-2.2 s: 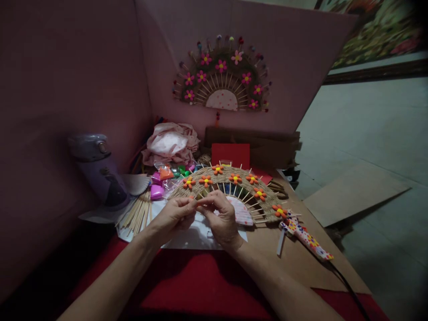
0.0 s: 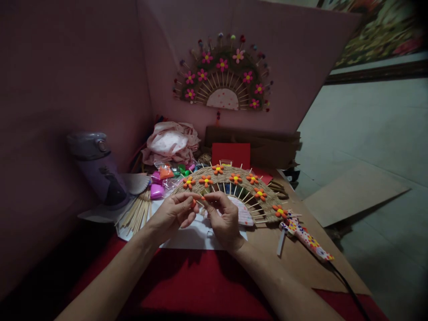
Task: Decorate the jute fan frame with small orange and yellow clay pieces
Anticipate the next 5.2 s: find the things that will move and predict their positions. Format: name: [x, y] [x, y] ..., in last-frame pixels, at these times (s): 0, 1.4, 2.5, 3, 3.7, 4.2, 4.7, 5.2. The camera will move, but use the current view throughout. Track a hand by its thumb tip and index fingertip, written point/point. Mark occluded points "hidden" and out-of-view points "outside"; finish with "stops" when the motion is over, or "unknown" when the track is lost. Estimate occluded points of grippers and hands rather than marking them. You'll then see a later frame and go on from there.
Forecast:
left hand: [197, 199]/[200, 198] [200, 205]/[196, 202] [195, 202]/[195, 198] [199, 199]/[195, 208] stops

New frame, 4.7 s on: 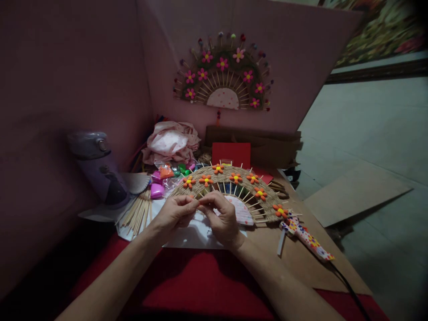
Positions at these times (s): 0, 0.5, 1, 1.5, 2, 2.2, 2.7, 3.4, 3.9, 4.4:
right hand: [200, 205]/[199, 205] [201, 205]/[199, 204] [201, 203]/[201, 205] [201, 205]/[199, 194] [201, 206]/[198, 202] [201, 205]/[198, 200] [201, 204]/[200, 204] stops

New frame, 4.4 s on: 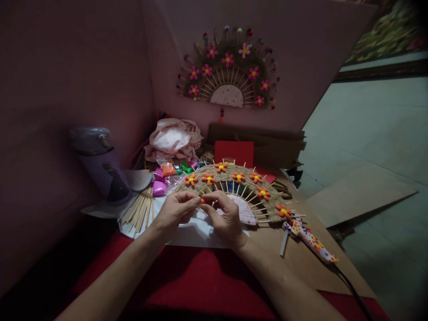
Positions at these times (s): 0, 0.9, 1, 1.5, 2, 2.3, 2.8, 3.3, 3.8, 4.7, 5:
small orange clay petal: [202, 201] [197, 196] [196, 192] [183, 194] [181, 196] [180, 196] [182, 195] [190, 193] stops
left hand: [202, 197]/[198, 205] [184, 183]/[183, 189] [172, 179]/[172, 182] [164, 184]/[160, 185] [166, 186]/[162, 186] [166, 187]/[162, 186] [181, 194]/[190, 191] [179, 196]/[190, 191] [185, 197]/[190, 197] stops
right hand: [204, 203]/[202, 202] [204, 196]/[201, 197] [202, 193]/[199, 193] [190, 190]/[189, 194] [189, 192]/[190, 196] [191, 191]/[188, 197] [195, 215]/[200, 213] [201, 210]/[202, 214] [202, 209]/[202, 214] stops

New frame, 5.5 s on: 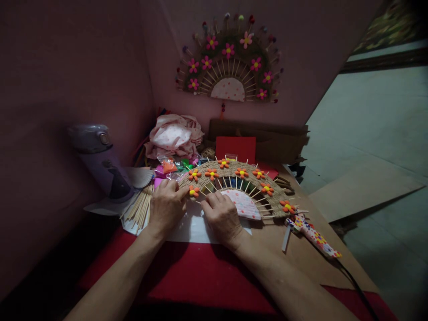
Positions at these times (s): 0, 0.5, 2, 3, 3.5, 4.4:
left hand: [183, 194]/[189, 192] [183, 191]/[192, 184] [181, 193]/[186, 193] [190, 186]/[195, 191] [182, 190]/[189, 191] [189, 189]/[197, 190]

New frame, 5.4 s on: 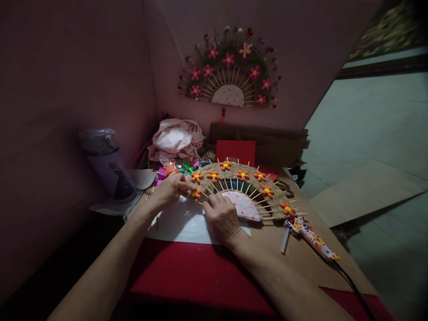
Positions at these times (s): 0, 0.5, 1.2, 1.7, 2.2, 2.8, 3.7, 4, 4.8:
small orange clay piece: hidden hidden [205, 202] [205, 204] [204, 206] [203, 208] [202, 197] [200, 195] [199, 191]
right hand: [206, 203]/[207, 209] [206, 204]/[207, 209] [206, 205]/[203, 200] [208, 205]/[204, 202] [206, 207]/[204, 207] [204, 211]/[207, 212] [210, 204]/[204, 200] [207, 205]/[207, 203] [214, 202]/[212, 200]

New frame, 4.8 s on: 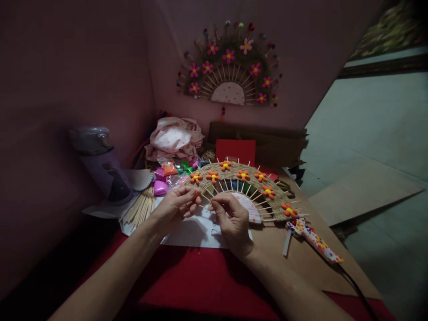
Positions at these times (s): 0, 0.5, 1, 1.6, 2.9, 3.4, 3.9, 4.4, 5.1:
small orange clay piece: [199, 193] [201, 194] [203, 200] [206, 203] stops
left hand: [200, 192]/[200, 192] [202, 194]/[202, 195] [206, 196]/[202, 204] [208, 197]/[203, 209] [207, 196]/[204, 210] [208, 197]/[204, 208] [208, 196]/[204, 209] [208, 198]/[203, 207] [206, 197]/[205, 202]
right hand: [214, 204]/[212, 202] [213, 201]/[210, 202] [205, 206]/[205, 201] stops

